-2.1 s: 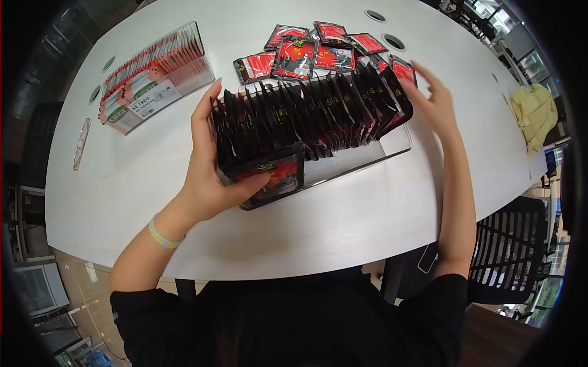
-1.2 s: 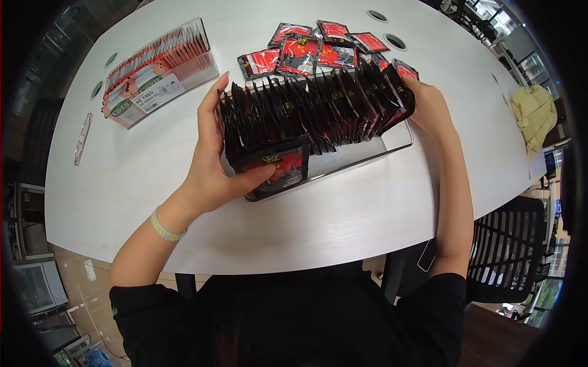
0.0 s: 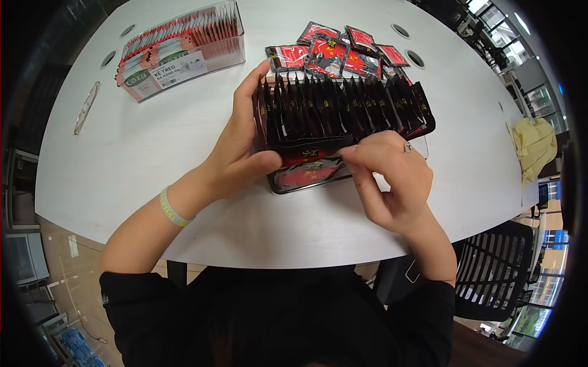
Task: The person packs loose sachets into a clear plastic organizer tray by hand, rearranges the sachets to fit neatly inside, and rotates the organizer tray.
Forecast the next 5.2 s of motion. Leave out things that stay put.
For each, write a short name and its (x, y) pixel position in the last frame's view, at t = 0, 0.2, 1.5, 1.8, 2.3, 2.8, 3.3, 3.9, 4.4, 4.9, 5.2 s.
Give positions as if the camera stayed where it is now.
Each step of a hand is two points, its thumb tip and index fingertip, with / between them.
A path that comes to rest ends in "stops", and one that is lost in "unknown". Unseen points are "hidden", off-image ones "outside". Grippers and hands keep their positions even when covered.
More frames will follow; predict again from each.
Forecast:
red and black sachet: (397, 74) (397, 74) (487, 92) (428, 157) (325, 166) (324, 170) (311, 170) (313, 172) (315, 170) (314, 175) (314, 176)
left hand: (297, 166)/(262, 63) (303, 194)/(264, 62) (304, 179)/(260, 61) (301, 180)/(258, 63) unknown
right hand: (354, 163)/(346, 151) (344, 166)/(343, 155) (487, 116)/(499, 93) (461, 212)/(448, 131) (358, 164)/(361, 127) (342, 174)/(356, 136) (332, 184)/(335, 170) (341, 182)/(339, 166) (348, 177)/(352, 169) (329, 202)/(358, 184) (327, 208)/(355, 184)

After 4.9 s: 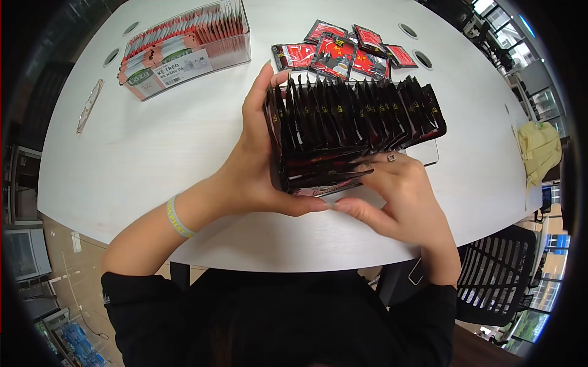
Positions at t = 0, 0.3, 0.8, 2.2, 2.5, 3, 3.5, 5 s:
clear plastic organizer tray of black sachets: (352, 131) (353, 131) (354, 130) (345, 136) (315, 159) (319, 155) (317, 156) (313, 159)
red and black sachet: (323, 181) (322, 182) (308, 176) hidden hidden hidden hidden hidden
red and black sachet: (400, 56) (400, 56) (400, 56) (359, 163) (339, 183) (339, 186) (329, 186) (329, 186)
red and black sachet: (370, 65) (370, 65) (370, 65) (370, 65) (370, 65) (370, 65) (370, 65) (423, 170)
right hand: (338, 209)/(366, 189) (335, 215)/(364, 190) (419, 73)/(427, 55) (379, 165)/(392, 160) (354, 181)/(380, 172) (367, 182)/(384, 168) (396, 185)/(434, 168) (471, 159)/(480, 149)

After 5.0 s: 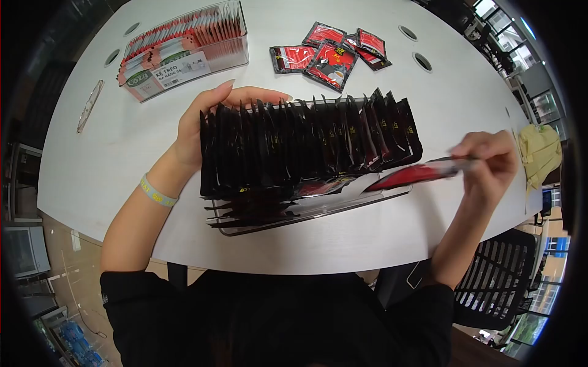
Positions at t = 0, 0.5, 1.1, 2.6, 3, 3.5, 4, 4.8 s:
red and black sachet: (418, 173) (332, 193) (334, 193) hidden hidden hidden hidden hidden
red and black sachet: (332, 65) (332, 65) (332, 65) (342, 199) (334, 198) (336, 198) (336, 198) hidden
red and black sachet: (293, 59) (293, 59) (293, 59) (293, 59) (293, 59) (293, 59) (302, 58) (456, 89)
right hand: (468, 162)/(478, 152) (350, 193)/(372, 187) (423, 96)/(417, 87) (359, 215)/(366, 194) (364, 200)/(376, 194) (445, 153)/(452, 145) (316, 92)/(322, 56) (444, 105)/(443, 91)

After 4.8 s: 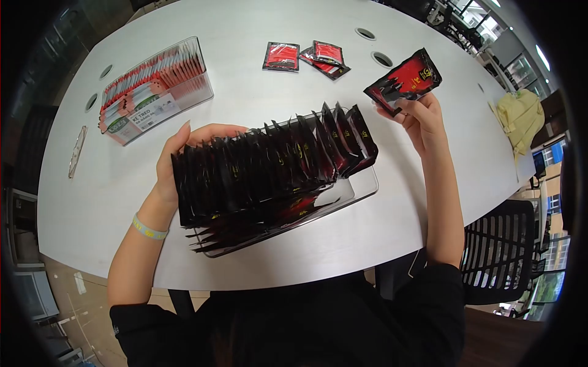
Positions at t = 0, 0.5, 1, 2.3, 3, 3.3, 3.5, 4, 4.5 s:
clear plastic organizer tray of black sachets: (276, 180) (271, 182) (269, 184) (269, 187) stops
red and black sachet: (404, 83) (373, 204) (312, 208) (310, 217) (308, 223) (299, 227) (298, 229) (293, 225) (293, 230)
right hand: (398, 100)/(396, 86) (394, 186)/(376, 171) (351, 202)/(347, 192) (336, 222)/(340, 209) (316, 235)/(322, 215) (309, 235)/(308, 214) (308, 235)/(308, 216) (305, 234)/(305, 220) (296, 235)/(305, 212)

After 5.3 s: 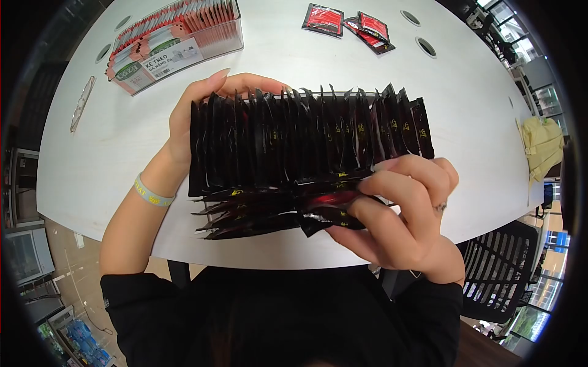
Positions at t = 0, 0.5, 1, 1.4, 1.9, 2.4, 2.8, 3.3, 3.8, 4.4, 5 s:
red and black sachet: (333, 218) (336, 216) (326, 215) (331, 214) (337, 212) (344, 210) stops
red and black sachet: (373, 27) (373, 27) (373, 27) (373, 27) (373, 27) (373, 27) (387, 57) (447, 71) (430, 174) (394, 175) (387, 177)
left hand: (218, 67)/(284, 89) (219, 68)/(285, 89) (218, 67)/(286, 89) (220, 67)/(287, 89) (217, 64)/(286, 88) (201, 54)/(287, 87) (206, 56)/(287, 93) (200, 55)/(286, 89) (204, 58)/(284, 91) (199, 56)/(285, 93) (195, 56)/(285, 93)
right hand: (336, 227)/(365, 205) (320, 229)/(362, 196) (330, 217)/(338, 182) (300, 255)/(324, 186) (313, 246)/(325, 182) (375, 59)/(382, 29) (389, 79)/(400, 51) (482, 87)/(473, 80) (464, 170)/(459, 141) (398, 173)/(422, 151) (401, 174)/(422, 156)

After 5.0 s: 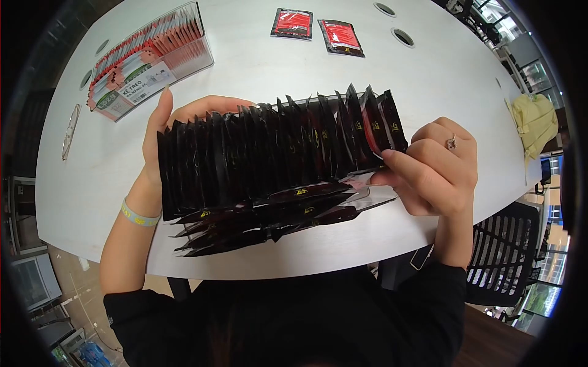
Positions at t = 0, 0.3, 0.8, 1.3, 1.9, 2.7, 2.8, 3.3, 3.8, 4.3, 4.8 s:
clear plastic organizer tray of black sachets: (280, 171) (281, 170) (285, 168) (286, 170) (280, 170) (283, 170) (284, 170) (264, 177) (263, 175) (254, 186) (256, 187)
red and black sachet: (366, 178) (367, 174) (375, 170) (375, 170) hidden hidden hidden hidden hidden hidden hidden
red and black sachet: (341, 38) (341, 38) (341, 38) (369, 70) (403, 168) (365, 186) stops
red and black sachet: (291, 24) (291, 24) (291, 24) (291, 24) (291, 24) (291, 24) (291, 24) (291, 24) (293, 23) (318, 38) (317, 40)
left hand: (159, 84)/(247, 108) (162, 84)/(248, 109) (166, 84)/(246, 107) (165, 85)/(244, 108) (162, 83)/(245, 108) (158, 83)/(246, 107) (152, 83)/(247, 107) (148, 80)/(240, 100) (156, 76)/(228, 95) (194, 161)/(219, 113) (204, 150)/(220, 123)
right hand: (375, 175)/(394, 155) (369, 178)/(402, 158) (360, 65)/(368, 33) (381, 91)/(369, 64) (446, 165)/(456, 143) (408, 198)/(398, 85) (408, 167)/(383, 60) (452, 221)/(378, 60) (293, 53)/(295, 17) (322, 59)/(317, 47) (319, 61)/(313, 49)

